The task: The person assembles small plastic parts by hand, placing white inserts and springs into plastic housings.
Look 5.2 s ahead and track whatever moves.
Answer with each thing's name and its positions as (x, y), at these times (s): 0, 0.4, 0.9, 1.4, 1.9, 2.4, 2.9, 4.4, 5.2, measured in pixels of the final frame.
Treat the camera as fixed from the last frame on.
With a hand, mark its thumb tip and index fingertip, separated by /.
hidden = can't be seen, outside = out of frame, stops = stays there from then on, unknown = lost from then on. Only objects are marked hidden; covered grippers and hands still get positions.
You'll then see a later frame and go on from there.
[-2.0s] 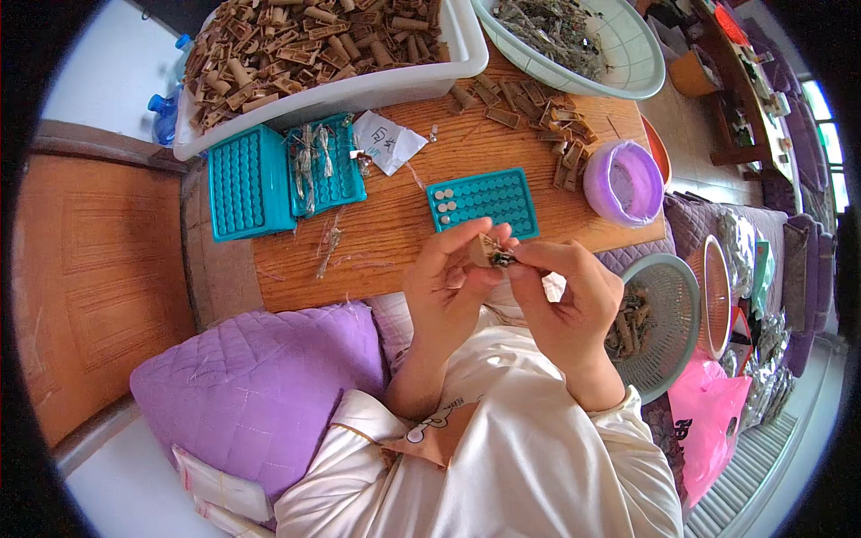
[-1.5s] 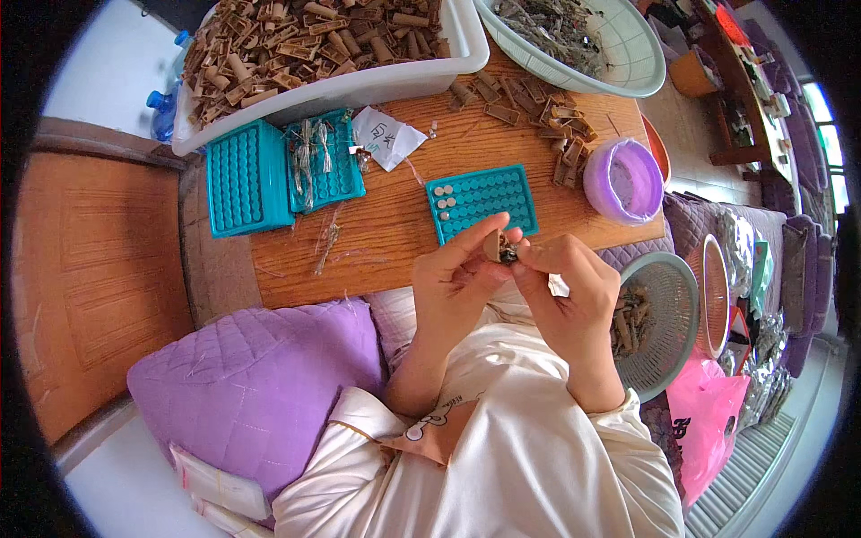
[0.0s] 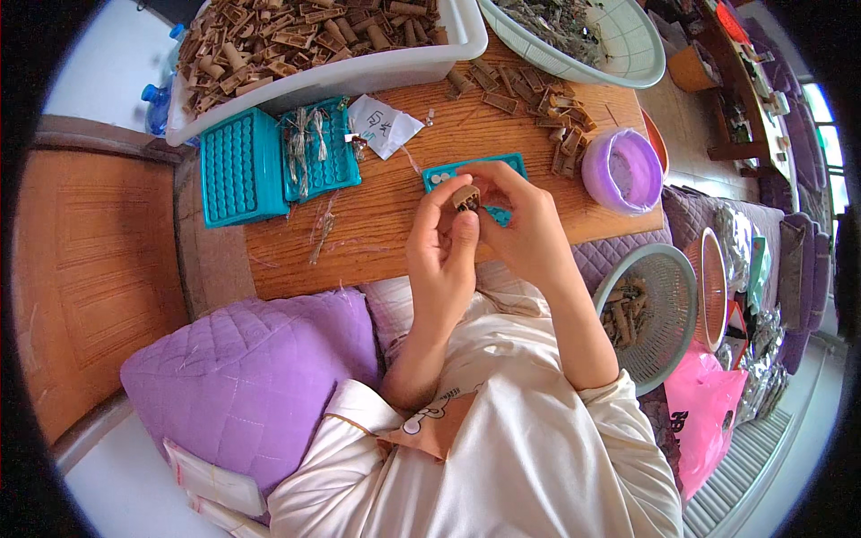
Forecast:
brown plastic housing half: (465, 198) (385, 207) (407, 217) (422, 226) (419, 225) (431, 223) (405, 225) (458, 238) (426, 229)
LED module with wires: (468, 207) (384, 204) (407, 213) (412, 214) (418, 215) (411, 216) (404, 217) hidden (425, 220)
silver button battery: (446, 188) (446, 188) (446, 188) (446, 189) (446, 189) (426, 211) hidden hidden hidden
left hand: (469, 211)/(461, 181) (381, 205)/(376, 179) (405, 212)/(406, 188) (416, 214)/(424, 198) (411, 214)/(428, 204) (429, 218)/(440, 202) (406, 217)/(418, 205) (464, 248)/(460, 221) (428, 223)/(436, 204)
right hand: (477, 207)/(471, 171) (463, 173)/(464, 160) (453, 180)/(452, 169) (433, 218)/(431, 207) (454, 192)/(450, 177) (441, 219)/(439, 206) (441, 180)/(438, 162) (476, 240)/(471, 220) (497, 111)/(501, 91)

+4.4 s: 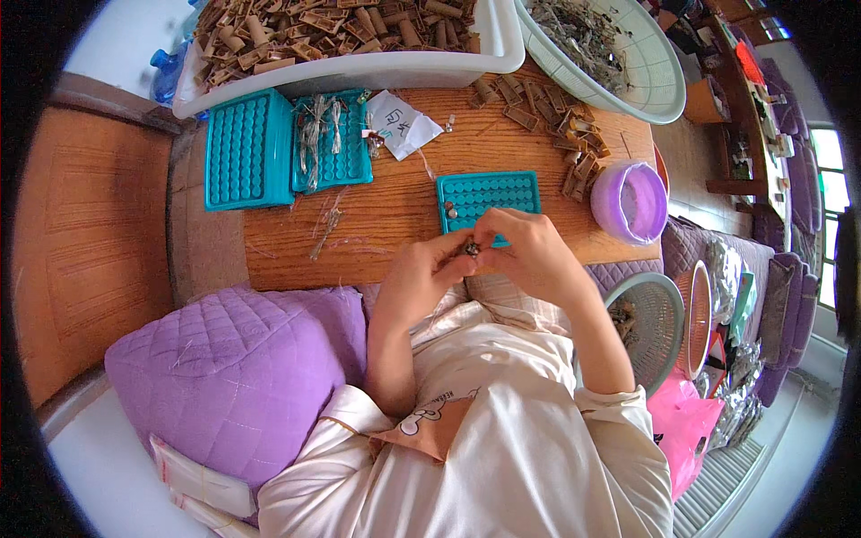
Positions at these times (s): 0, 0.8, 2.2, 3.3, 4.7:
brown plastic housing half: (470, 249) (442, 237) (454, 236) (496, 248) (477, 234)
LED module with wires: hidden (442, 228) (485, 199) hidden (485, 266)
brown plastic cover half: (522, 118) (519, 114) (472, 240) (503, 253) (485, 239)
left hand: (475, 260)/(473, 232) (446, 232)/(454, 213) (457, 256)/(458, 210) (484, 257)/(512, 228) (456, 221)/(481, 207)
right hand: (489, 253)/(487, 234) (520, 126)/(527, 106) (487, 257)/(495, 236) (505, 278)/(503, 244) (664, 193)/(660, 186)

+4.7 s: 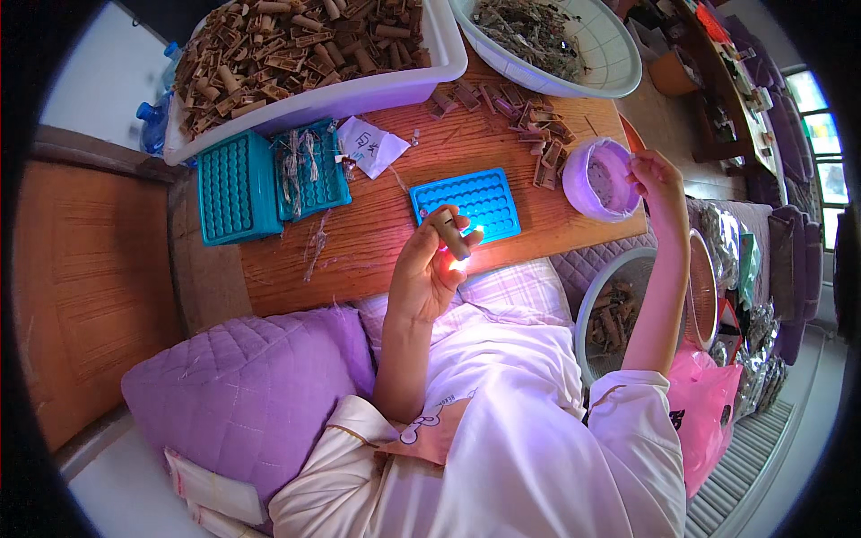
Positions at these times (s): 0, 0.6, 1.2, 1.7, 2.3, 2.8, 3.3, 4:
brown plastic housing half: (448, 235) (456, 240) (463, 244) (489, 250) (478, 249) (479, 253) (491, 256) (490, 268)
brown plastic cover half: (455, 238) (459, 240) (467, 244) (492, 249) (481, 249) (481, 252) (494, 256) (493, 268)
small plastic pull tab: (632, 175) (508, 194) (470, 222) (497, 230) (489, 229) hidden hidden hidden
left hand: (426, 226)/(449, 210) (430, 228)/(460, 215) (443, 232)/(468, 219) (465, 230)/(494, 221) (454, 231)/(484, 215) (457, 236)/(485, 221) (475, 238)/(499, 229) (471, 247)/(502, 237)
right hand: (632, 163)/(628, 158) (523, 181)/(520, 175) (480, 222)/(481, 220) (506, 226)/(506, 218) (506, 231)/(508, 219) (495, 249)/(497, 232) (512, 242)/(511, 232) (511, 256)/(515, 248)

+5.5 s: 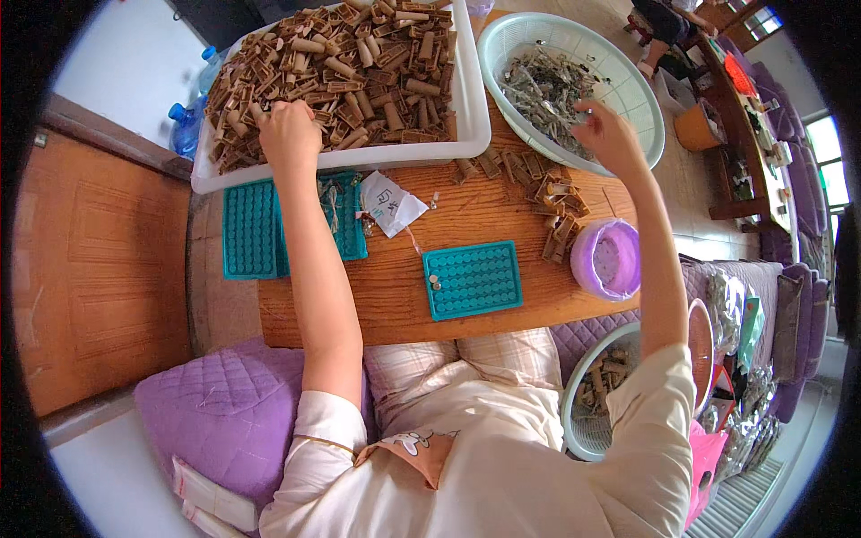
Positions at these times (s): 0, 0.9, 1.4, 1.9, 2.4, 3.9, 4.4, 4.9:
brown plastic housing half: hidden hidden hidden (274, 99) (311, 115) (448, 358) (442, 360) (428, 341)
LED module with wires: hidden (655, 100) (719, 112) (630, 93) (648, 144) (483, 353) (465, 355) (475, 351)
left hand: (304, 122)/(304, 117) (309, 120)/(304, 113) (304, 106)/(285, 84) (303, 108)/(291, 98) (338, 123)/(317, 105) (486, 390)/(455, 338) (478, 396)/(451, 343) (433, 391)/(439, 312)
right hand: (577, 133)/(579, 114) (675, 108)/(664, 98) (725, 123)/(721, 115) (625, 100)/(619, 98) (654, 148)/(637, 139) (488, 352)/(492, 341) (484, 357)/(472, 344) (476, 354)/(481, 336)

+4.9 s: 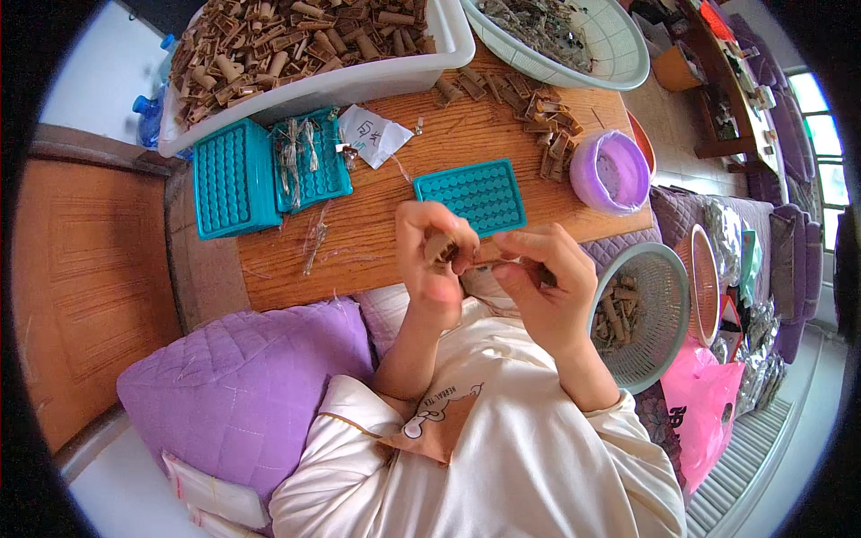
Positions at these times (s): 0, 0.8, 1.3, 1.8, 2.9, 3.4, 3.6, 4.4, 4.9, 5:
brown plastic housing half: (441, 250) (465, 258) (476, 254) (463, 223) (495, 238) (398, 246) (404, 246) (413, 251) (410, 251) (404, 252)
LED module with wires: (495, 262) (488, 259) (493, 260) (474, 232) (500, 239) (398, 242) (403, 241) (412, 243) (409, 242) (403, 242)
left hand: (457, 307)/(449, 221) (475, 291)/(454, 228) (491, 281)/(470, 228) (474, 237)/(462, 191) (491, 246)/(490, 217) (393, 241)/(391, 217) (399, 243)/(399, 217) (411, 244)/(417, 226) (409, 243)/(417, 228) (402, 243)/(412, 227)
right hand: (496, 268)/(501, 242) (495, 269)/(507, 263) (498, 271)/(512, 266) (503, 250)/(495, 241) (498, 253)/(493, 215) (439, 213)/(450, 193) (438, 217)/(447, 200) (434, 219)/(434, 203) (468, 238)/(448, 174) (482, 235)/(456, 161)

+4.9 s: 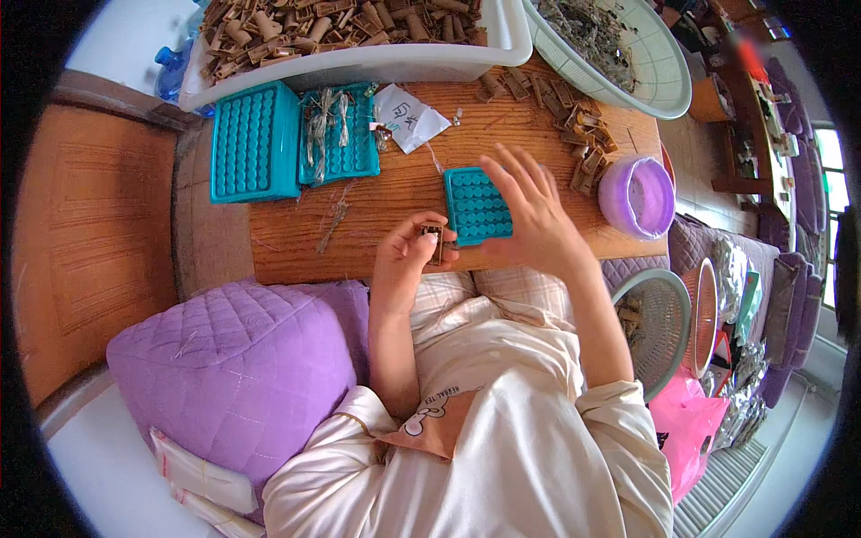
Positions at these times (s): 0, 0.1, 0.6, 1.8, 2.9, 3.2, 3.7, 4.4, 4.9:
brown plastic housing half: (432, 243) (426, 245) (410, 291) (403, 323) (482, 251) (493, 271) (502, 279) (487, 248) (475, 238)
LED module with wires: (432, 234) (426, 234) hidden hidden (483, 248) (496, 270) (502, 279) (487, 240) (479, 242)
teal plastic battery tray: (495, 206) (497, 204) (528, 175) (245, 143) stops
brown plastic cover half: hidden hidden hidden hidden hidden hidden (519, 109) (530, 155) (498, 251)
left hand: (432, 235)/(442, 221) (425, 234)/(437, 219) (392, 288)/(416, 281) (380, 345)/(416, 344) (486, 263)/(486, 230) (505, 283)/(506, 259) (507, 290)/(521, 275) (475, 243)/(490, 217) (471, 252)/(472, 213)
right hand: (492, 239)/(484, 172) (505, 238)/(492, 159) (514, 223)/(525, 142) (483, 153)/(475, 132) (501, 254)/(504, 248) (515, 276)/(519, 261) (516, 121)/(530, 101) (543, 154)/(541, 129) (506, 275)/(517, 250)

